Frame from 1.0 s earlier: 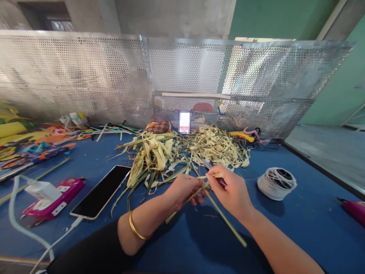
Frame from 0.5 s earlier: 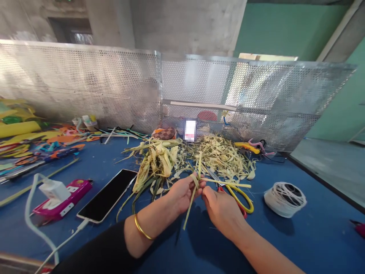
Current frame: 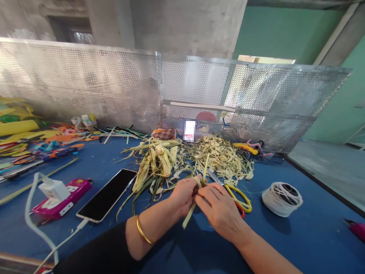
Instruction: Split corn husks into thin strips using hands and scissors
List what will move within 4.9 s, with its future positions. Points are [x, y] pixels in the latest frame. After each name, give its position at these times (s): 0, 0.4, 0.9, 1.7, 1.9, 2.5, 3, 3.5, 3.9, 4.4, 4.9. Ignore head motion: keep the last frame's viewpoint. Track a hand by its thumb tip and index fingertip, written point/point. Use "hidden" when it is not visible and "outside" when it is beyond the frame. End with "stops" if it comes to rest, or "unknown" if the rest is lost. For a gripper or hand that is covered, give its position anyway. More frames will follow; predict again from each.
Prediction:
knotted corn husk strips: [200, 183] [207, 186] [208, 187] [201, 181] [203, 182] [211, 187] [205, 185] [207, 188] [209, 188] [210, 192] [216, 203]
left hand: [205, 173]/[205, 183] [210, 180]/[211, 186] [211, 184]/[209, 185] [204, 178]/[200, 180] [208, 183]/[204, 186] [216, 195]/[214, 198] [204, 184]/[199, 179] [208, 190]/[202, 186] [208, 190]/[202, 187] [209, 193]/[205, 188] [216, 210]/[217, 211]
right hand: [201, 198]/[196, 200] [211, 182]/[212, 187] [212, 181]/[214, 186] [209, 191]/[203, 187] [210, 190]/[203, 192] [213, 183]/[216, 191] [225, 197]/[210, 192] [221, 177]/[215, 180] [215, 185]/[219, 194] [214, 188]/[215, 194] [211, 189]/[216, 196]

